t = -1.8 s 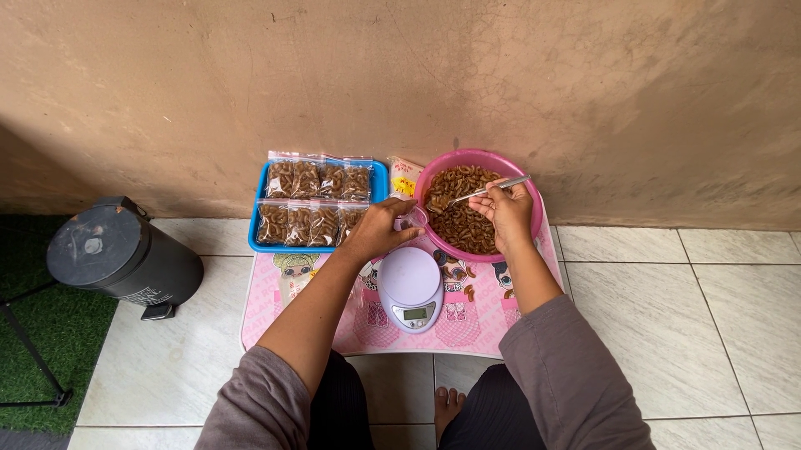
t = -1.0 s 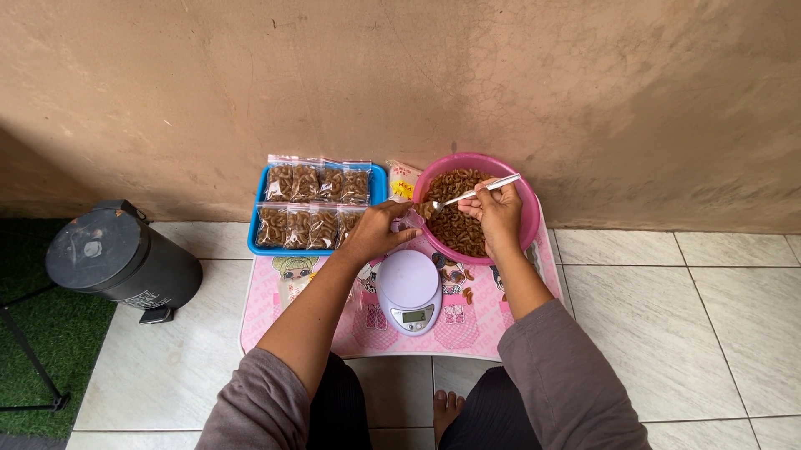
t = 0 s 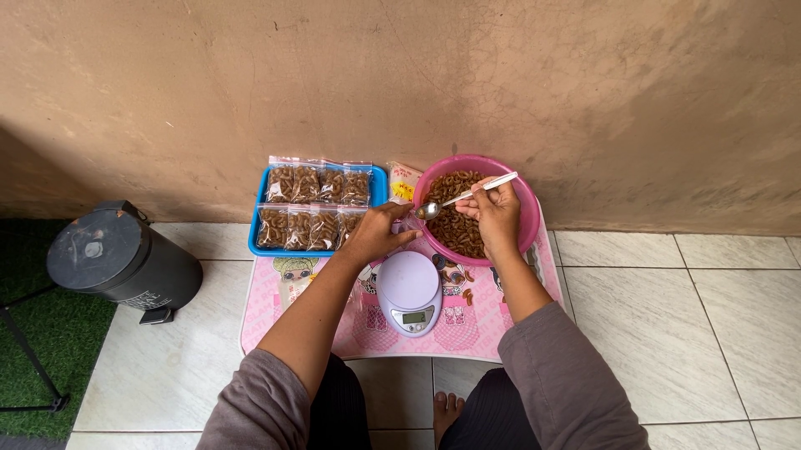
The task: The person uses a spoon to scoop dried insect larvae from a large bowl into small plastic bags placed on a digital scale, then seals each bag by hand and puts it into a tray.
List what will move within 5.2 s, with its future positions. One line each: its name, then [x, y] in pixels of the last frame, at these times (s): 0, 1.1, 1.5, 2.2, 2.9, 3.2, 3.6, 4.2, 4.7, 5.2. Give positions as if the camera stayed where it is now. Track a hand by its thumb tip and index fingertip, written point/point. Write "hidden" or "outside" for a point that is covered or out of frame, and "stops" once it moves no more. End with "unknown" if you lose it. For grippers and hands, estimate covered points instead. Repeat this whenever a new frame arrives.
metal spoon: [468, 195] [471, 209] [472, 206] [469, 196] [470, 196] [469, 194] [489, 196] [471, 209] [474, 199] [470, 198]
right hand: [477, 185]/[482, 183] [479, 203]/[481, 199] [484, 196]/[487, 194] [480, 188]/[484, 186] [480, 185]/[484, 182] [481, 184]/[484, 182] [497, 188]/[500, 184] [482, 199]/[484, 198] [486, 188]/[489, 187] [480, 188]/[483, 186]

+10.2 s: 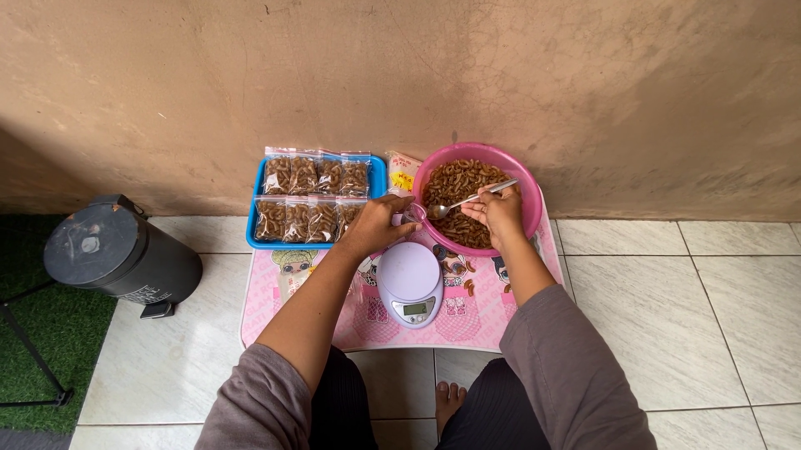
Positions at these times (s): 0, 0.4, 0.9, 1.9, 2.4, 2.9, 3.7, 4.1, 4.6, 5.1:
metal spoon: [472, 198] [476, 188] [471, 186] [477, 198] [473, 196] [475, 187] [472, 185] [472, 185] [491, 183] [518, 189]
small clear zip bag of larvae: [409, 217] [409, 217] [408, 217] [411, 217] [410, 216] [409, 218] [408, 217] [408, 218] [406, 216] [387, 227]
left hand: [415, 224]/[415, 198] [414, 224]/[414, 199] [416, 225]/[416, 199] [416, 225]/[415, 199] [415, 225]/[416, 199] [416, 226]/[416, 200] [419, 227]/[417, 200] [417, 227]/[417, 200] [413, 221]/[414, 198] [393, 230]/[396, 213]
right hand: [484, 187]/[485, 185] [489, 176]/[493, 175] [481, 175]/[486, 172] [477, 193]/[480, 188] [486, 185]/[488, 183] [488, 176]/[492, 174] [481, 175]/[484, 173] [482, 174]/[486, 172] [504, 173]/[510, 170] [532, 180]/[536, 176]

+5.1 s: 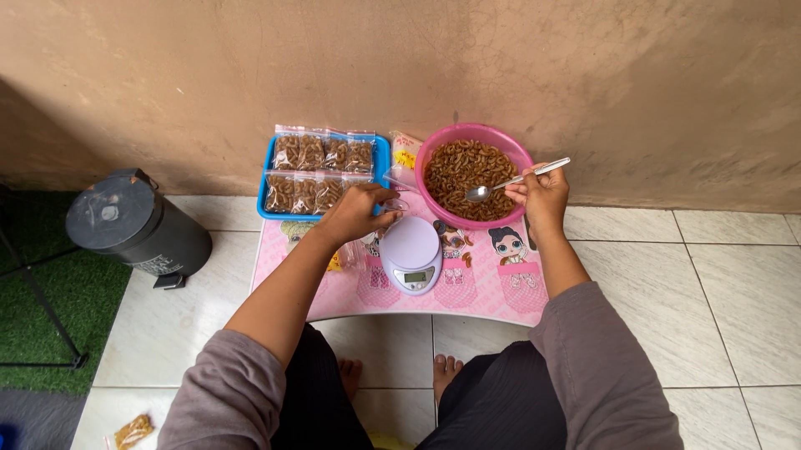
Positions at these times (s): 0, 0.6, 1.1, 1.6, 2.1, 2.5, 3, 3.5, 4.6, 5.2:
metal spoon: [516, 179] [524, 182] [526, 179] [530, 181] [530, 181] [531, 181] [526, 181] [516, 180] [507, 178] [475, 168]
small clear zip bag of larvae: [389, 210] [414, 230] [404, 231] [404, 231] [404, 231] [404, 231] [404, 231] [404, 231] [414, 234] [418, 190]
left hand: [395, 215]/[398, 199] [421, 241]/[424, 220] [391, 201]/[388, 177] [354, 177]/[343, 154] [359, 176]/[348, 154] [360, 176]/[349, 154] [372, 186]/[364, 164] [397, 212]/[392, 194] [423, 240]/[418, 225] [429, 195]/[419, 193]
right hand: [529, 169]/[533, 166] [538, 171]/[542, 168] [540, 169]/[544, 165] [543, 170]/[548, 166] [543, 170]/[548, 166] [542, 170]/[547, 166] [538, 171]/[542, 168] [528, 170]/[532, 167] [518, 167]/[523, 164] [489, 159]/[493, 157]

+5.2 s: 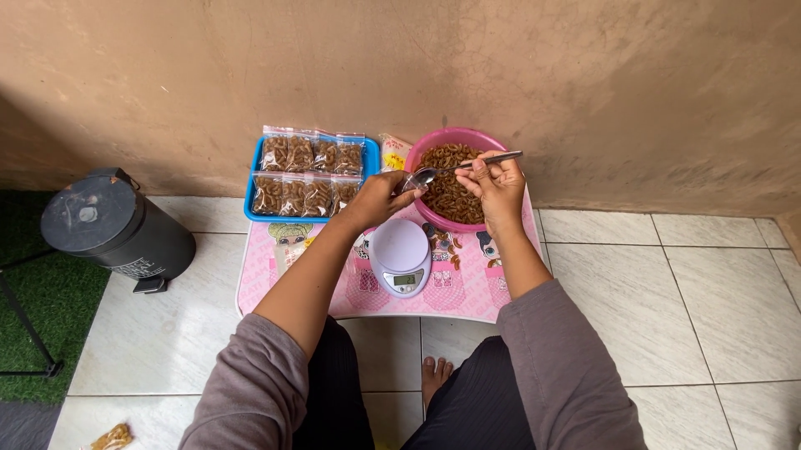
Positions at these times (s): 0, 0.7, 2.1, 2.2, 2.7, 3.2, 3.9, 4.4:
metal spoon: [464, 166] [448, 173] [500, 169] [501, 171] [500, 173] [502, 176] [482, 185] [475, 184]
small clear zip bag of larvae: [411, 186] [404, 185] [405, 234] [404, 234] [392, 239] stops
left hand: [420, 192]/[410, 190] [418, 194]/[414, 179] [409, 244]/[407, 229] [408, 242]/[408, 222] [372, 181]/[365, 170] [377, 184]/[370, 172] [385, 189]/[378, 178] [381, 197]/[378, 187]
right hand: [478, 157]/[482, 156] [459, 162]/[462, 161] [509, 161]/[514, 159] [510, 162]/[515, 159] [508, 163]/[512, 159] [510, 164]/[514, 160] [483, 179]/[484, 175] [481, 175]/[479, 174]

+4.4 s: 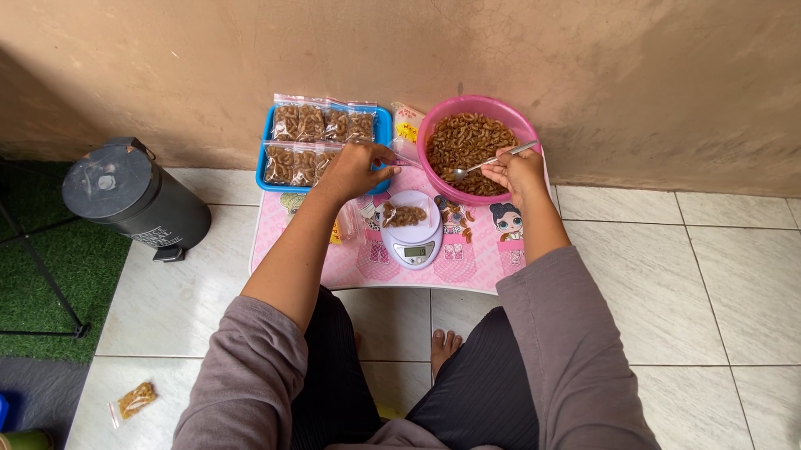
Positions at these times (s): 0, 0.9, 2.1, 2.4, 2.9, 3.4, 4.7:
metal spoon: [493, 160] [506, 154] [478, 160] [510, 157] [508, 156] [510, 154] [466, 159]
small clear zip bag of larvae: [404, 216] [404, 216] [419, 207] [417, 211] [400, 205] [400, 205] [402, 221]
left hand: [396, 172]/[392, 162] [408, 195]/[409, 184] [425, 217]/[422, 197] [425, 224]/[425, 191] [379, 162]/[372, 148] [379, 162]/[372, 148] [412, 213]/[416, 197]
right hand: [499, 151]/[498, 150] [516, 144]/[515, 143] [487, 150]/[487, 144] [520, 147]/[520, 145] [518, 144]/[519, 142] [520, 144]/[521, 141] [464, 157]/[471, 153]

